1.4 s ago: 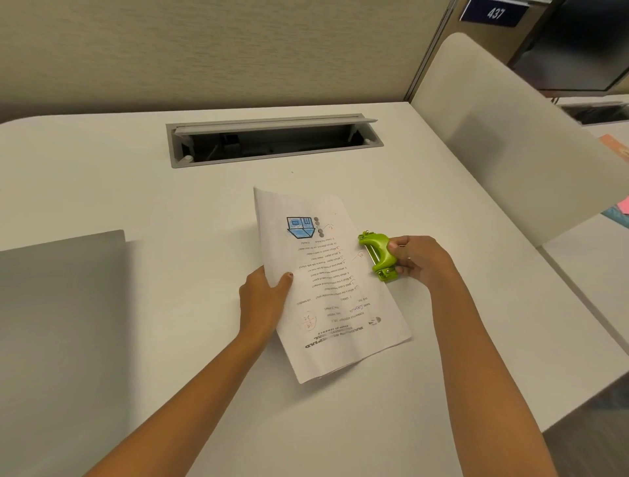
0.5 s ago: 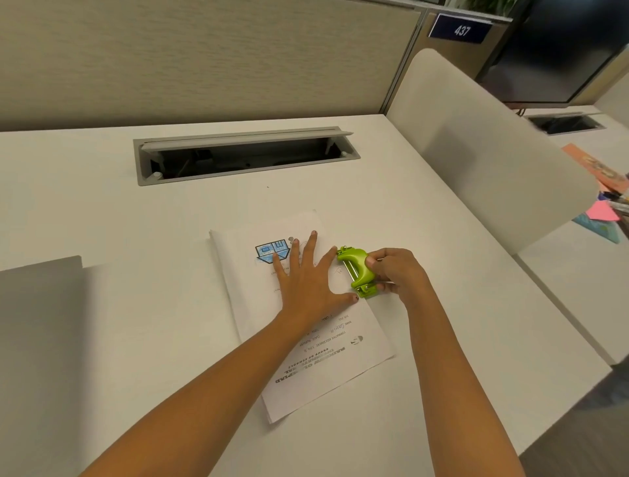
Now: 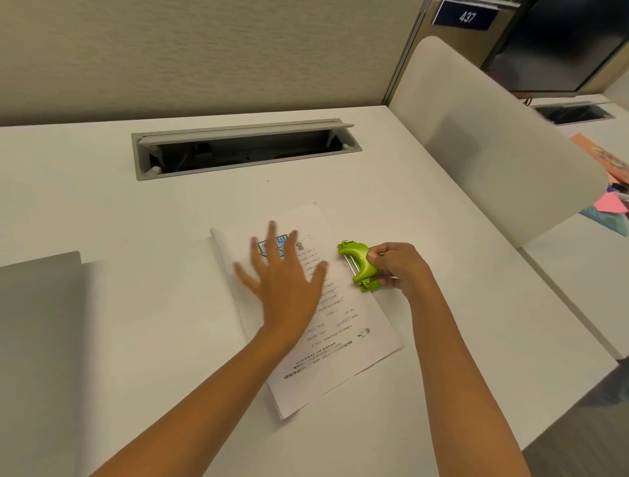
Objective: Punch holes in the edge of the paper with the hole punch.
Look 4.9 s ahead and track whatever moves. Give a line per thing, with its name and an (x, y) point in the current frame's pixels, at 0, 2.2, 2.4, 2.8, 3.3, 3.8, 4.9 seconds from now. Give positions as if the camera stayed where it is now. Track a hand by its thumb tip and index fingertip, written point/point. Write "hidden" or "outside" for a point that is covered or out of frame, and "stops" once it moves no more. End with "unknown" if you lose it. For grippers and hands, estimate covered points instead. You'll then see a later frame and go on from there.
left hand: (326, 262)/(293, 229) (250, 286)/(248, 276) stops

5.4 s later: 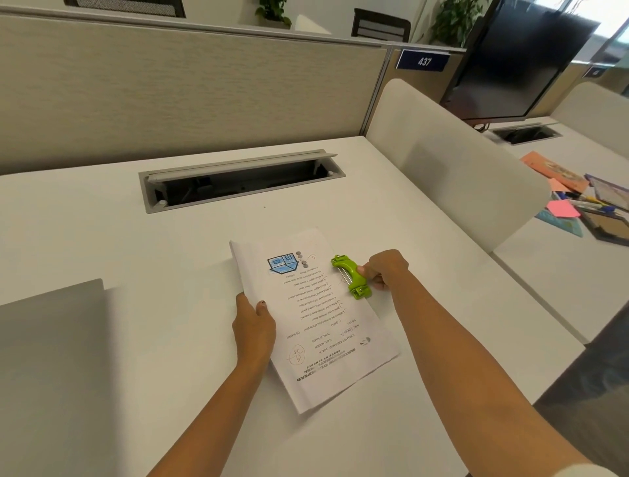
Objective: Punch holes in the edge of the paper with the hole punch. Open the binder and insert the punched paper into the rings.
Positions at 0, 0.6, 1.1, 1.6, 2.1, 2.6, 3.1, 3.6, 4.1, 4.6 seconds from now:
printed paper sheets with blue house drawing: (311, 313) (313, 314) (311, 313) (296, 310) (269, 314) (211, 338) (98, 442) (225, 327) (263, 340) (242, 370)
left hand: (258, 301)/(255, 292) (258, 304)/(254, 293) (256, 303)/(252, 292) (242, 300)/(241, 290) (209, 303)/(204, 290) (131, 332)/(129, 311) outside outside outside outside
right hand: (355, 271)/(369, 273) (359, 258)/(365, 266) (358, 270)/(368, 270) (359, 269)/(360, 268) (356, 261)/(361, 255) (288, 294)/(276, 311) (200, 388)/(198, 375) (286, 333)/(289, 316) (310, 342)/(314, 328) (225, 384)/(220, 359)

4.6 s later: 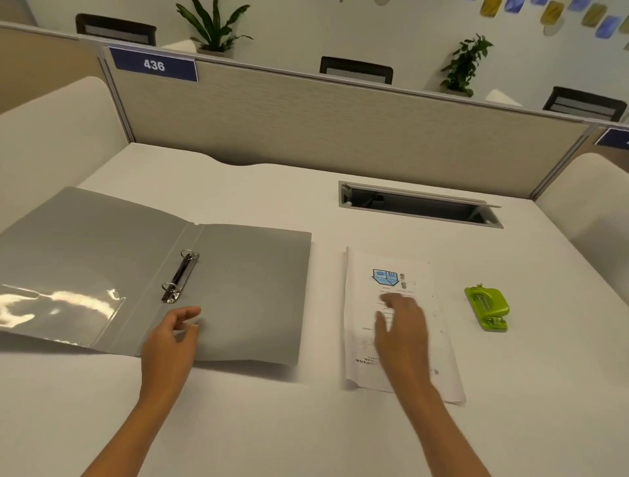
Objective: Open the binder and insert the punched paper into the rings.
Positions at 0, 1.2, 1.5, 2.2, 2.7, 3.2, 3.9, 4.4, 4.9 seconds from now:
printed paper sheets with blue house drawing: (385, 317) (385, 317) (385, 317) (385, 317) (385, 317) (385, 317) (385, 317) (413, 290) (364, 232)
grey ring binder: (162, 282) (186, 292) (188, 290) (191, 286) stops
left hand: (195, 322)/(199, 309) (189, 308)/(194, 295) (192, 301)/(199, 299) (182, 307)/(194, 304) (178, 310)/(191, 304) (185, 303)/(196, 300) (244, 294)/(272, 285) (303, 265)/(325, 255) (363, 200)/(368, 177)
right hand: (382, 316)/(383, 299) (285, 349)/(278, 330) (238, 315)/(234, 308) (206, 304)/(214, 305) (213, 307)/(219, 305) (235, 299)/(232, 290) (425, 327)/(454, 333) (456, 275)/(454, 271) (370, 194)/(379, 188)

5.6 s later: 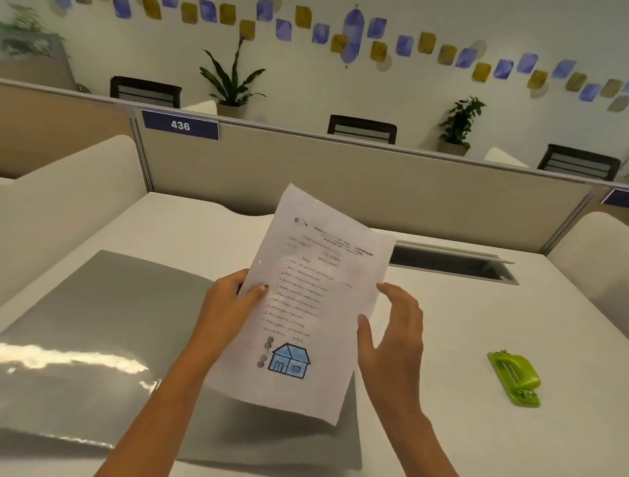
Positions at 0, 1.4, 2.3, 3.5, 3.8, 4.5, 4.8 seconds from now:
printed paper sheets with blue house drawing: (303, 303) (287, 341) (276, 344) (281, 354) (285, 358) (288, 362) (290, 365)
grey ring binder: (162, 354) (162, 354) (162, 354) (162, 354) (179, 341) (185, 345) (197, 353)
left hand: (265, 281)/(271, 279) (210, 315)/(216, 312) (220, 311)/(227, 326) (238, 325)/(232, 333) (242, 326)/(234, 331) (244, 325)/(240, 331) (245, 335)/(242, 336)
right hand: (351, 316)/(378, 286) (319, 354)/(327, 349) (306, 352)/(314, 343) (309, 365)/(317, 358) (312, 370)/(320, 362) (316, 377)/(324, 370) (320, 381)/(325, 375)

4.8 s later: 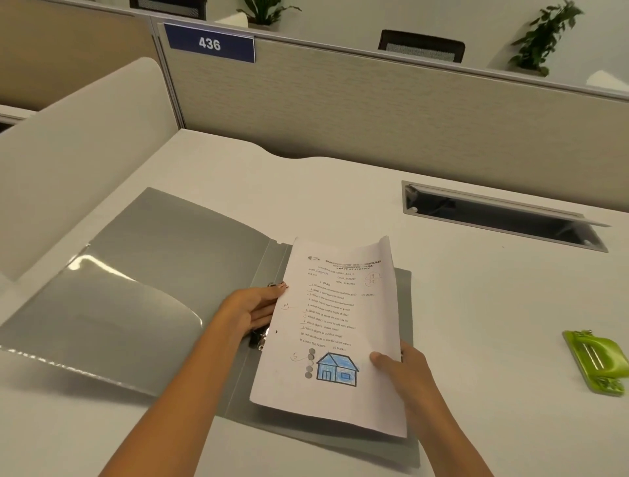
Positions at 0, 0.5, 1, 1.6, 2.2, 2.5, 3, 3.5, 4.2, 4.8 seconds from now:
printed paper sheets with blue house drawing: (336, 328) (337, 329) (332, 332) (333, 330) (329, 328) (327, 329) (336, 339) (339, 339) (343, 338) (344, 339)
left hand: (290, 294)/(286, 295) (263, 287)/(263, 282) (270, 314)/(264, 327) (266, 323)/(263, 332) (270, 323)/(267, 334) (268, 326)/(265, 337) (276, 331)/(270, 336) (280, 339)/(276, 337) (263, 332)/(264, 338) (288, 335)/(281, 313)
right hand: (371, 350)/(376, 342) (372, 349)/(377, 342) (370, 353)/(375, 344) (368, 352)/(374, 341) (367, 347)/(373, 338) (365, 348)/(371, 338) (369, 360)/(376, 351) (376, 365)/(379, 352) (378, 363)/(384, 353) (326, 338)/(332, 308)

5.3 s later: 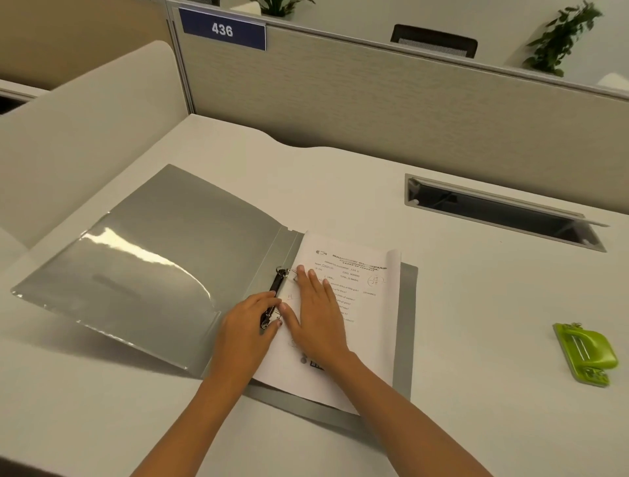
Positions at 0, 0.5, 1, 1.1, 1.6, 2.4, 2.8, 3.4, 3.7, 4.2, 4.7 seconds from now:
left hand: (281, 318)/(279, 295) (282, 324)/(273, 292) (270, 315)/(264, 296) (259, 314)/(262, 301) (252, 309)/(263, 310) (269, 294)/(268, 301) (274, 294)/(268, 301) (292, 295)/(288, 290) (278, 295)/(286, 282) (276, 298)/(282, 279) (283, 301)/(289, 280)
right hand: (282, 300)/(300, 267) (285, 303)/(305, 268) (294, 310)/(290, 308) (287, 315)/(283, 312) (281, 317)/(281, 312) (280, 316)/(281, 314) (289, 318)/(288, 317) (295, 313)/(295, 314) (304, 311)/(303, 307) (275, 312)/(305, 267) (270, 333)/(299, 274)

